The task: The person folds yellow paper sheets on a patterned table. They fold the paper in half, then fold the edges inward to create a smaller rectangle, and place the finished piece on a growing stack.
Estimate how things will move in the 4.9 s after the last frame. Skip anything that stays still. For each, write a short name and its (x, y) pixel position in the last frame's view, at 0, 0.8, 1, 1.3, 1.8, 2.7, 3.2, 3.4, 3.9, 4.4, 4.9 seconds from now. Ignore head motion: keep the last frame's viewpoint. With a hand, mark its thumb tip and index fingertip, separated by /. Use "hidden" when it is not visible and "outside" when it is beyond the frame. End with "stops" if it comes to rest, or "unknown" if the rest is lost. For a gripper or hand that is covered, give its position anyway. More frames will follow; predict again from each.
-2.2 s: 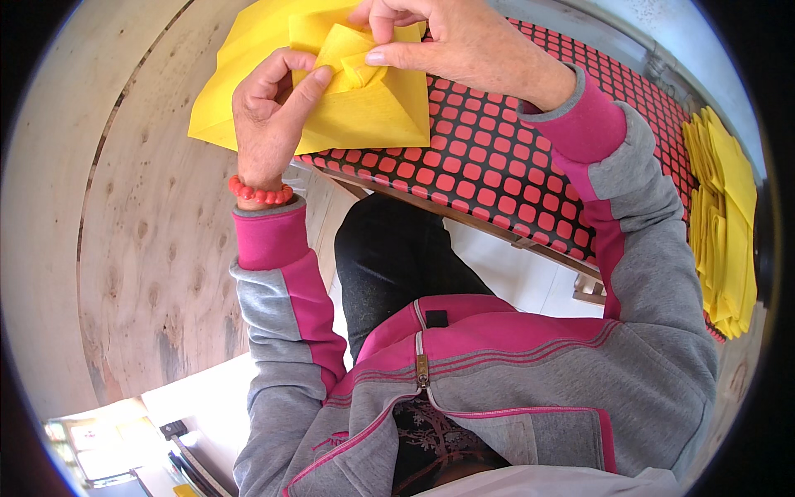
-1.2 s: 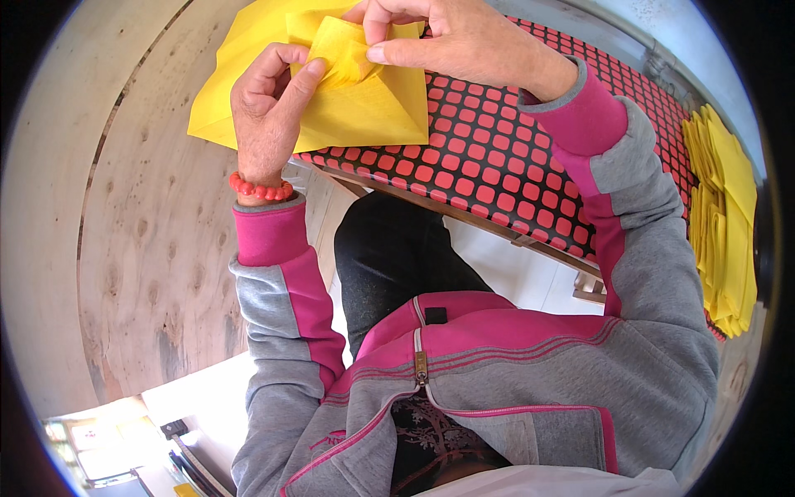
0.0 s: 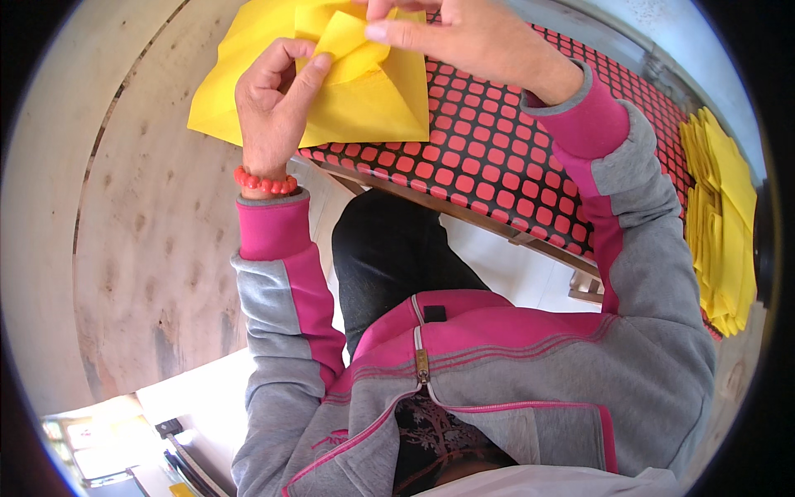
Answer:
yellow folded paper bundle: (320, 72) (328, 135) (325, 133) (323, 90) (315, 68) (310, 73) (319, 70) stops
left hand: (323, 58)/(315, 62) (304, 32)/(309, 37) (321, 41)/(330, 41) (323, 47)/(332, 36) (323, 50)/(339, 40) (323, 60)/(342, 52) (325, 64)/(320, 66) (324, 64)/(317, 67) (325, 67)/(319, 68) (321, 58)/(316, 60) (321, 59)/(315, 59)
right hand: (375, 27)/(384, 18) (454, 204)/(459, 193) (457, 172)/(460, 159) (461, 173)/(464, 155) (452, 203)/(460, 186) (392, 53)/(384, 40) (392, 45)/(399, 35) (382, 52)/(383, 38) (384, 50)/(392, 40) (387, 50)/(398, 31) (387, 51)/(397, 34)

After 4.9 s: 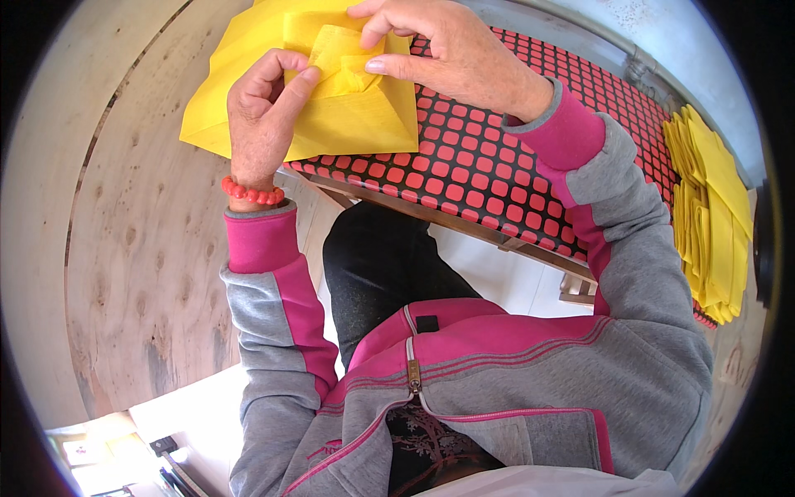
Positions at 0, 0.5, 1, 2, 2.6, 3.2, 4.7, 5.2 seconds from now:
yellow folded paper bundle: (311, 84) (312, 83) (312, 84) (312, 84) (312, 83) (312, 84) (319, 137) (314, 149)
left hand: (313, 71)/(307, 72) (316, 78)/(309, 78) (308, 65)/(306, 65) (308, 68)/(301, 69) (321, 88)/(319, 77) (331, 92)/(324, 87) (295, 54)/(286, 60) (324, 62)/(331, 66)
right hand: (379, 64)/(389, 47) (379, 64)/(386, 52) (377, 62)/(386, 46) (371, 63)/(380, 48) (372, 61)/(382, 50) (372, 58)/(381, 48) (446, 333)/(447, 320) (442, 194)/(448, 181)

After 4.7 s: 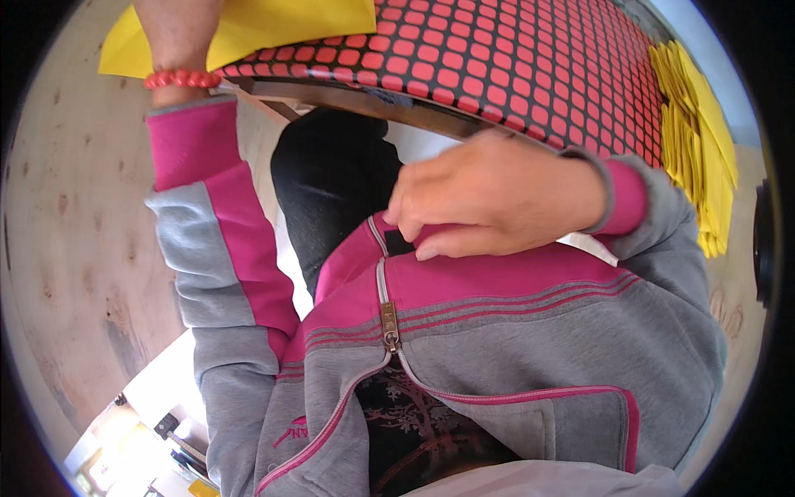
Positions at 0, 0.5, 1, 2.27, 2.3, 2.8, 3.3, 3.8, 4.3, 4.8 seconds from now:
yellow folded paper bundle: (255, 22) (248, 37) outside outside stops
right hand: (429, 236)/(428, 220) (403, 91)/(409, 79) (404, 78)/(410, 59) outside outside outside outside outside outside outside

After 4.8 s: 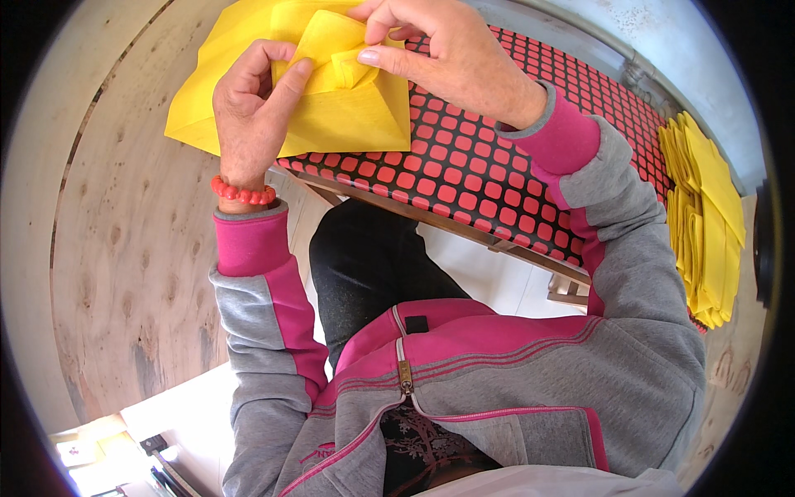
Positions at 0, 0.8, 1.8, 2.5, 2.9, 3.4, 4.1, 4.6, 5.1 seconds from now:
yellow folded paper bundle: (302, 80) (302, 80) (302, 80) (304, 80) (304, 80) (304, 80) (303, 87) (303, 154) (301, 157)
left hand: (306, 63)/(298, 62) (310, 80)/(308, 72) (305, 62)/(291, 57) (306, 70)/(298, 68) (294, 64)/(294, 58) (309, 88)/(309, 71) (311, 74)/(315, 64) (315, 59)/(332, 56) (324, 62)/(337, 57)
right hand: (374, 52)/(383, 38) (371, 55)/(379, 41) (370, 59)/(378, 45) (376, 53)/(385, 38) (371, 63)/(379, 49) (373, 58)/(380, 45) (381, 30)/(385, 26) (422, 290)/(425, 281) (432, 189)/(441, 175)

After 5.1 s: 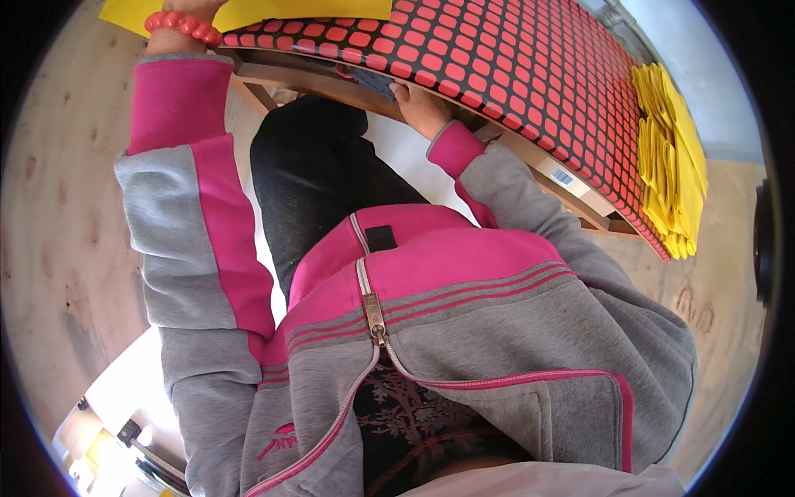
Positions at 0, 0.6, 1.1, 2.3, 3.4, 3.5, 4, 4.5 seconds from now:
yellow folded paper bundle: (261, 10) outside outside outside stops
right hand: (388, 86)/(398, 73) (402, 201)/(412, 187) outside outside outside outside outside outside

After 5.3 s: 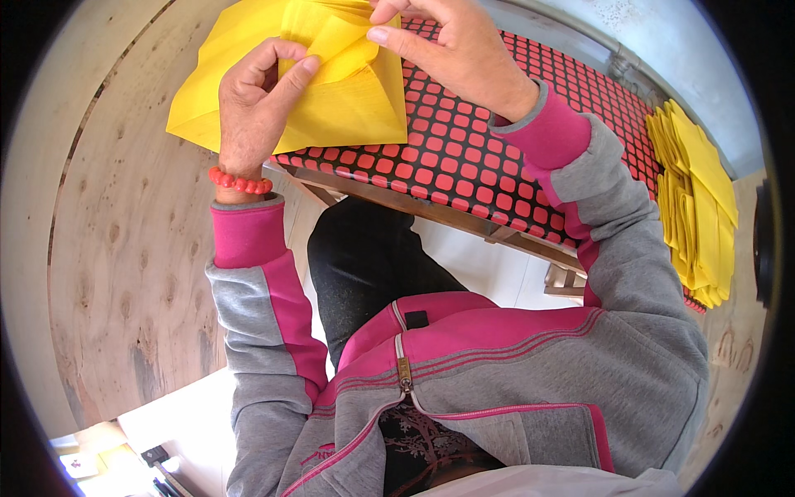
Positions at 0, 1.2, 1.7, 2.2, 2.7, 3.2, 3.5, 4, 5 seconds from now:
yellow folded paper bundle: (301, 75) (303, 133) (291, 78) (292, 74) (301, 74) stops
left hand: (312, 61)/(305, 63) (306, 37)/(290, 50) (312, 55)/(319, 51) (309, 61)/(327, 53) (314, 76)/(321, 62) (312, 62)/(304, 68) (313, 63)/(306, 67) (318, 67)/(311, 68) (314, 66)/(305, 69)
right hand: (381, 30)/(388, 18) (429, 176)/(435, 162) (419, 266)/(424, 252) (389, 63)/(378, 48) (375, 53)/(373, 42) (376, 56)/(378, 44) (373, 55)/(375, 44) (368, 54)/(372, 40) (376, 52)/(376, 36)

